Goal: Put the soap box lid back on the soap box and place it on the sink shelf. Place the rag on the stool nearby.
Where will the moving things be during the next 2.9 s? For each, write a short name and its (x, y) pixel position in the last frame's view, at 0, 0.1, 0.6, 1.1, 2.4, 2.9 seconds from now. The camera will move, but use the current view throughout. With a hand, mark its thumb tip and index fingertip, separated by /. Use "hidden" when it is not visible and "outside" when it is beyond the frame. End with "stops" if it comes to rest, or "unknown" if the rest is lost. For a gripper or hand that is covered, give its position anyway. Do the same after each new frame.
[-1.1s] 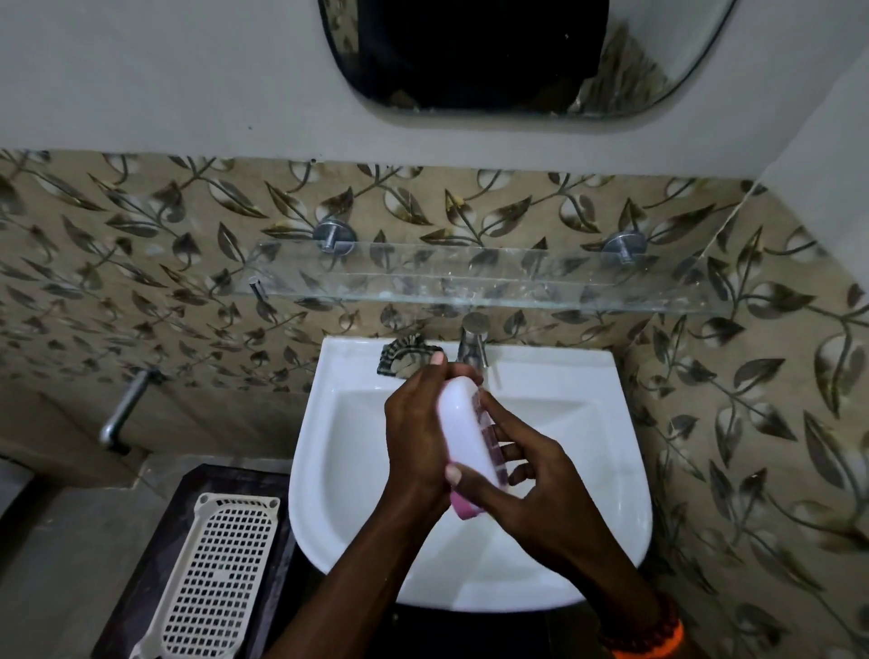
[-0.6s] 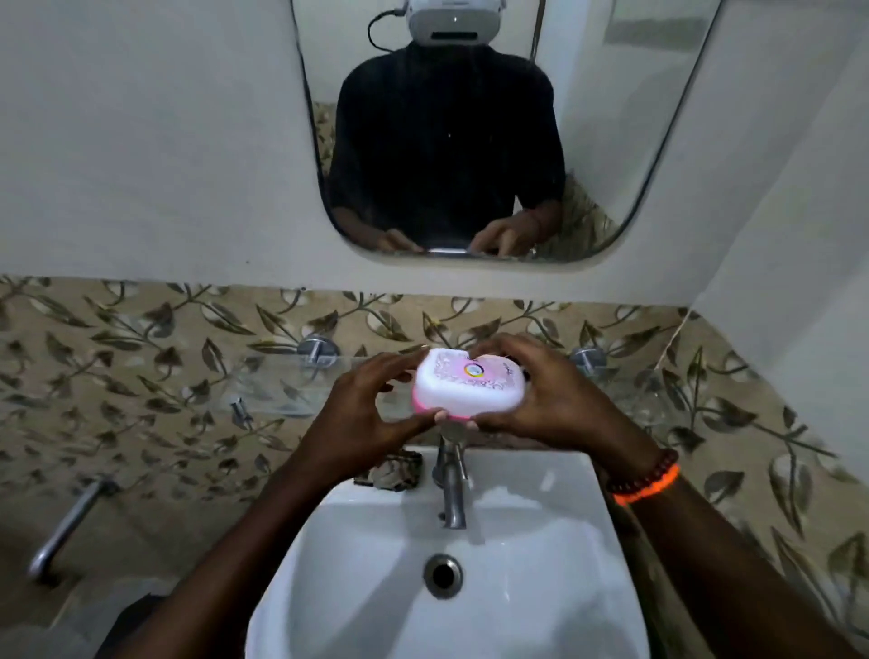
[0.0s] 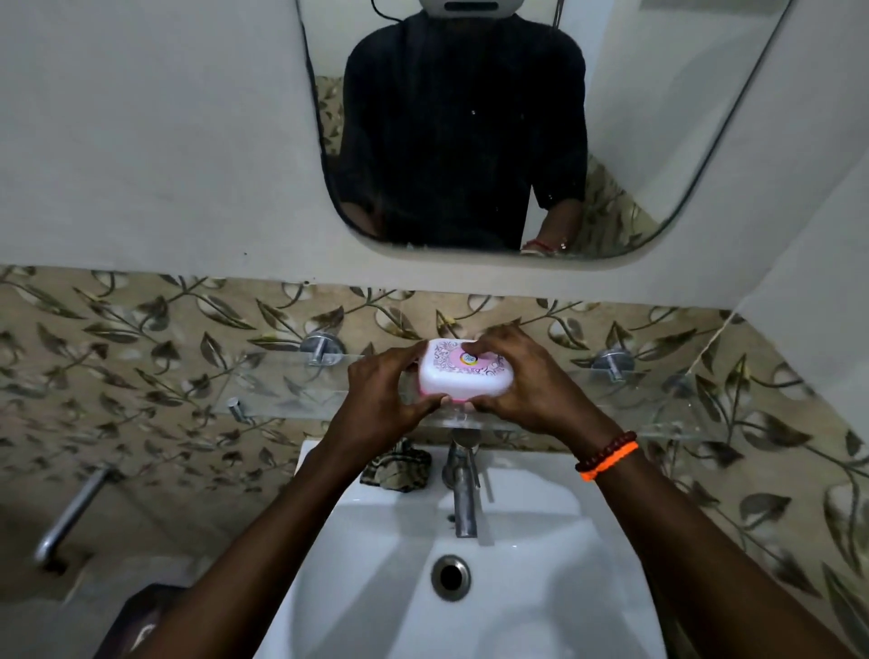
checkered rag: (399, 467) (399, 467) (399, 467) (387, 455) (368, 526) outside
left hand: (441, 402)/(422, 345) (442, 404)/(422, 348) (359, 505)/(355, 485) (376, 476)/(366, 478) (342, 522)/(363, 489) outside
right hand: (471, 406)/(472, 353) (470, 408)/(471, 355) (419, 519)/(418, 511) (407, 487)/(410, 453) (371, 560)/(324, 582) (227, 601)/(212, 566)

